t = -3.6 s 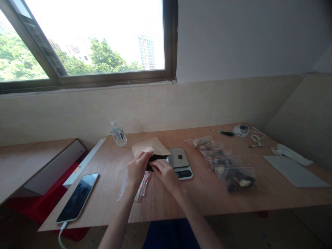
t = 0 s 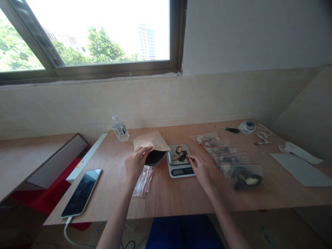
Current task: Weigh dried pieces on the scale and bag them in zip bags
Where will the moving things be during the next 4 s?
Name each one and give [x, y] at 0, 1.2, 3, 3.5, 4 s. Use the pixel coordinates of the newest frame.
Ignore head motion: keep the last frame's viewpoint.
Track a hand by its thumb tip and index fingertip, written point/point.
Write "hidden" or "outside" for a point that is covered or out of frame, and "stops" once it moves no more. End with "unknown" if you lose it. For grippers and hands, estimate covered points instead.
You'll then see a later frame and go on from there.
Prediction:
left hand: [150, 150]/[152, 148] [153, 154]/[155, 151] [154, 158]/[156, 154] stops
right hand: [191, 160]/[188, 157] [157, 170]/[155, 168] [145, 154]/[142, 157] unknown

